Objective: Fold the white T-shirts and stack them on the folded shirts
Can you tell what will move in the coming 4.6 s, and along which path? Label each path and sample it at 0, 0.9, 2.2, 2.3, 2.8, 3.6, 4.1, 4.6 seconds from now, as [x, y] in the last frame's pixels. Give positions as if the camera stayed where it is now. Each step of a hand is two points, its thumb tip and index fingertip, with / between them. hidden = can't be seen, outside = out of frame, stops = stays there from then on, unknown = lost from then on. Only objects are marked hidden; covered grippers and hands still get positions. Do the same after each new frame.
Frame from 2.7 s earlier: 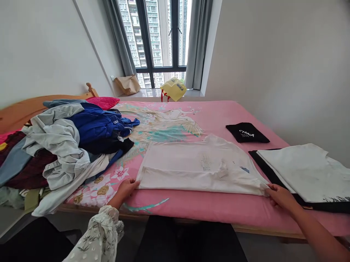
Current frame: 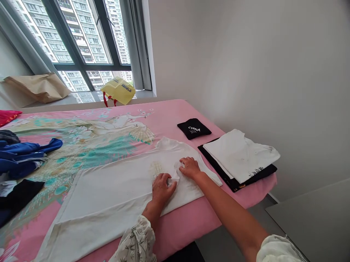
left hand: [172, 182]/[171, 179] [166, 180]/[167, 175] [175, 167]/[173, 169] [175, 167]/[173, 168] [159, 214]/[157, 193] [61, 233]/[66, 232] [53, 249]/[60, 232] [79, 232]/[80, 219]
right hand: [181, 166]/[180, 163] [201, 174]/[206, 175] [212, 175]/[210, 175] [213, 175]/[211, 174] [202, 194]/[202, 180] [166, 203]/[160, 203] [162, 212]/[158, 204] [155, 205]/[152, 202]

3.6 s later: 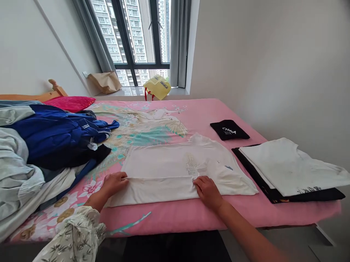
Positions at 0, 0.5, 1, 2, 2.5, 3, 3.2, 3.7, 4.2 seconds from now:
white T-shirt with small chest print: [176, 172] [178, 170] [176, 171] [175, 174] [177, 174] [178, 181] [180, 179] stops
left hand: [125, 181]/[127, 182] [123, 188]/[125, 180] [134, 185]/[133, 177] [135, 150]/[139, 148] [127, 155]/[130, 156] [118, 178]/[126, 175] [118, 182]/[119, 176] [117, 189]/[119, 189] [128, 182]/[129, 172]
right hand: [199, 185]/[194, 184] [195, 191]/[191, 184] [191, 183]/[187, 181] [201, 141]/[198, 134] [206, 141]/[206, 141] [213, 175]/[211, 171] [218, 179]/[213, 172] [224, 196]/[227, 182] [225, 195]/[225, 185]

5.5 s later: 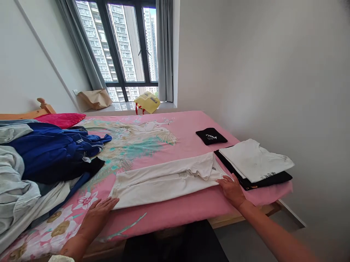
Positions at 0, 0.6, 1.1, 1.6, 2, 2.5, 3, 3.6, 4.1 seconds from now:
white T-shirt with small chest print: [170, 180] [167, 198] [171, 196] [171, 196] [171, 196] [171, 196] [173, 193] [175, 189] [165, 190]
left hand: [107, 210]/[118, 201] [144, 217]/[150, 205] [148, 189]/[151, 183] [134, 196]/[129, 186] [139, 190]/[134, 181] unknown
right hand: [225, 185]/[216, 182] [226, 203]/[216, 192] [217, 196]/[210, 188] [194, 177]/[190, 177] [188, 173]/[184, 171] [218, 161]/[216, 158] unknown

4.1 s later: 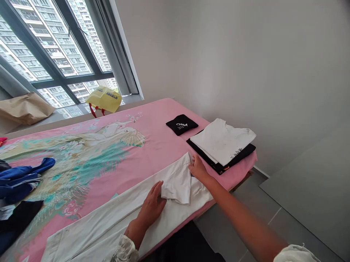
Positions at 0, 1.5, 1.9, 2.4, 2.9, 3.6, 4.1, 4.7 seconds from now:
white T-shirt with small chest print: [134, 215] hidden [135, 208] [139, 208] [142, 203] [161, 205] [170, 194] [172, 193]
left hand: [162, 199]/[163, 182] [170, 190]/[171, 181] [168, 179]/[172, 174] [176, 186]/[171, 172] [171, 184]/[171, 171] [176, 166]/[181, 163] [186, 152]/[192, 154] [188, 154]/[190, 155]

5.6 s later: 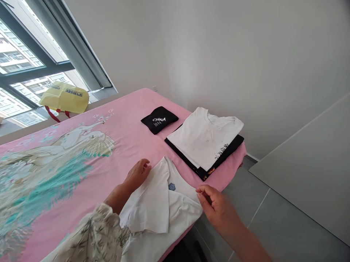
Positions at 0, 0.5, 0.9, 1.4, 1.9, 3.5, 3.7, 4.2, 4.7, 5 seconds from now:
white T-shirt with small chest print: [141, 229] [122, 239] [117, 251] outside outside outside outside outside outside outside
left hand: [150, 166]/[150, 164] [136, 185]/[135, 189] [130, 193]/[136, 188] outside/[102, 238] outside outside outside outside outside outside
right hand: [199, 194]/[196, 195] [164, 164]/[168, 164] [156, 175]/[154, 169] [140, 209]/[141, 189] outside outside outside outside outside outside

